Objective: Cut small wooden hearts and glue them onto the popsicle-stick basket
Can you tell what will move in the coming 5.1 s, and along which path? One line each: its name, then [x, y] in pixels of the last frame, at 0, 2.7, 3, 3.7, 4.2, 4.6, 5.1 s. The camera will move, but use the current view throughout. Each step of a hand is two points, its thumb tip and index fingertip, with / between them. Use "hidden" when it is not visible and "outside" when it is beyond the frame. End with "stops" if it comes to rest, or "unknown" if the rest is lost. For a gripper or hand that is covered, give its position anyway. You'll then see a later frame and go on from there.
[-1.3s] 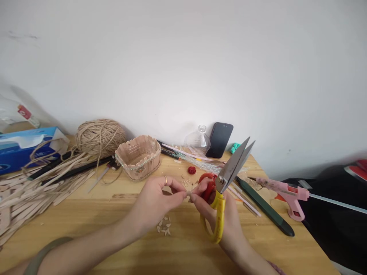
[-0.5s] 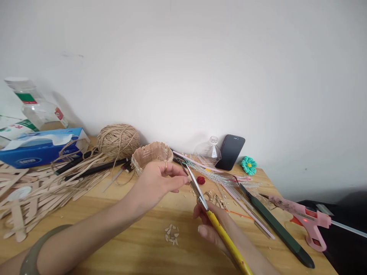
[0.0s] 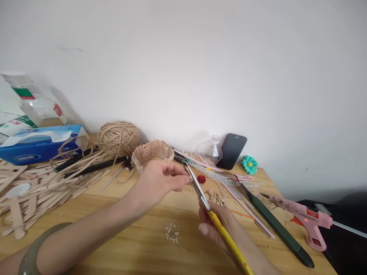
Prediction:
scissors with yellow and red handles: [210, 215] [230, 269] [233, 267] [222, 241] [217, 237] [232, 228] [245, 211]
small wooden stick piece: [192, 180] [202, 227] [194, 201] [201, 194] [198, 192] [199, 194] [204, 207]
left hand: [191, 178]/[191, 181] [204, 223]/[202, 230] [196, 197]/[191, 201] [201, 193]/[200, 194] [199, 191]/[198, 193] [201, 193]/[198, 195] [203, 206]/[202, 208]
right hand: [194, 221]/[207, 229] [215, 261]/outside [226, 263]/outside [218, 262]/[209, 262] [205, 246]/[206, 254] [208, 235]/[223, 258] [205, 211]/[210, 210]

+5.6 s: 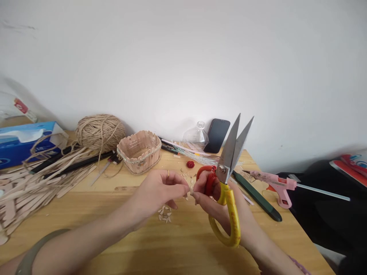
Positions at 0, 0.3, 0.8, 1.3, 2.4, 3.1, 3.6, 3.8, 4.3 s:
scissors with yellow and red handles: [224, 183] [221, 185] [214, 201] [207, 209] [204, 208] stops
small wooden stick piece: [190, 192] [191, 196] [185, 176] [184, 174] [184, 176] stops
left hand: [189, 188]/[190, 192] [189, 194]/[190, 197] [186, 176]/[184, 179] [184, 174]/[182, 178] [184, 178]/[182, 181] [185, 177]/[185, 180] [184, 178]/[184, 181] stops
right hand: [193, 194]/[198, 194] [198, 198]/[199, 194] [199, 213]/[201, 212] [198, 223]/[198, 220] [196, 222]/[194, 221] [193, 220]/[207, 226] [192, 220]/[207, 228] [190, 221]/[207, 229] [189, 222]/[207, 230]

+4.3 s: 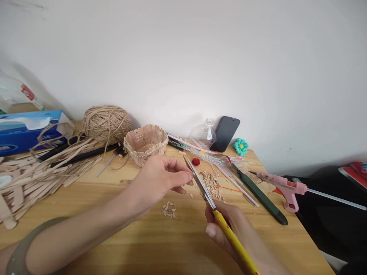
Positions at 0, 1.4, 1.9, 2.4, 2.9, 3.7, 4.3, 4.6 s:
scissors with yellow and red handles: [215, 210] [215, 211] [223, 204] [220, 196] [224, 196] [239, 201] [231, 198] [222, 194]
small wooden stick piece: [193, 176] [193, 178] [191, 179] [157, 208] [160, 207] hidden hidden hidden
small wooden stick piece: [191, 196] [191, 196] [191, 196] [191, 196] [191, 196] [192, 195] [195, 191] [203, 194]
left hand: [192, 176]/[193, 180] [191, 178]/[192, 181] [194, 179]/[192, 181] [155, 205]/[159, 211] [157, 205]/[157, 209] [187, 192]/[191, 195] [195, 190]/[194, 193] [201, 193]/[202, 190]
right hand: [201, 223]/[216, 231] [195, 222]/[219, 230] [212, 207]/[219, 223] [212, 199]/[221, 219] [217, 199]/[215, 211] [227, 201]/[235, 222] [215, 205]/[221, 210] [203, 205]/[206, 200]

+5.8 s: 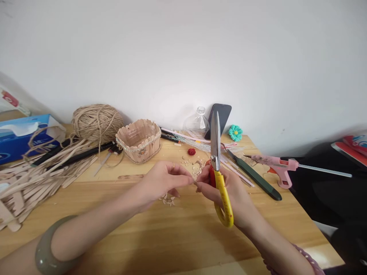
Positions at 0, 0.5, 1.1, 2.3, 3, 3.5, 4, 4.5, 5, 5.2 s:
scissors with yellow and red handles: [217, 172] [217, 174] [217, 170] [202, 183] [202, 183] [202, 183] [204, 184] stops
small wooden stick piece: [194, 182] [193, 184] [195, 184] [180, 155] stops
left hand: [195, 180]/[193, 183] [193, 181]/[194, 186] [194, 181]/[193, 184] [183, 153]/[182, 157] [182, 154]/[182, 157] [183, 155]/[183, 157] [182, 155]/[182, 157] stops
right hand: [196, 184]/[203, 182] [195, 187]/[201, 186] [195, 184]/[203, 183] [188, 192]/[199, 199] [185, 192]/[202, 198] [189, 193]/[201, 200] [189, 193]/[203, 202] [189, 192]/[205, 202] [196, 198]/[199, 203] [194, 195]/[201, 202]

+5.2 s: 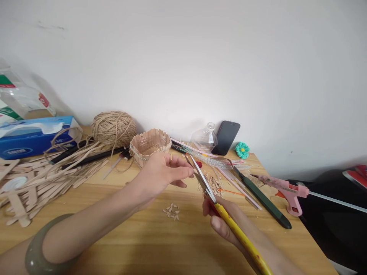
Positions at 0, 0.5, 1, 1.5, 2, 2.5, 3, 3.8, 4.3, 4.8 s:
small wooden stick piece: [194, 171] [195, 172] [194, 172] [194, 171] [194, 173] [193, 173] [193, 174] [161, 207] [158, 208] [164, 209]
left hand: [195, 170]/[192, 173] [195, 170]/[193, 173] [195, 170]/[193, 173] [195, 171]/[194, 173] [193, 172]/[193, 175] [193, 173]/[194, 176] [195, 175]/[194, 175] [157, 205]/[161, 210] [154, 201]/[155, 211] [161, 206]/[161, 212]
right hand: [207, 214]/[209, 221] [207, 215]/[214, 225] [204, 216]/[215, 224] [196, 213]/[220, 222] [199, 214]/[215, 224] [196, 212]/[219, 223] [202, 206]/[222, 223] [208, 209]/[222, 219] [210, 208]/[222, 218] [210, 206]/[220, 215]

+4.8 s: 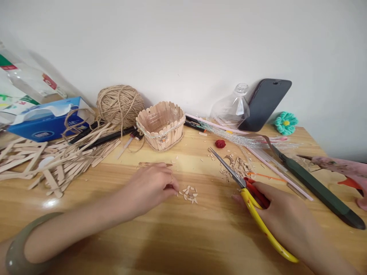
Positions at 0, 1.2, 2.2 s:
scissors with yellow and red handles: [247, 192] [267, 198] [283, 211]
left hand: [177, 189]/[177, 195] [198, 186]/[199, 188] [199, 184]/[200, 185]
right hand: [237, 193]/[251, 204] [254, 197]/[278, 216] [266, 211]/[278, 220]

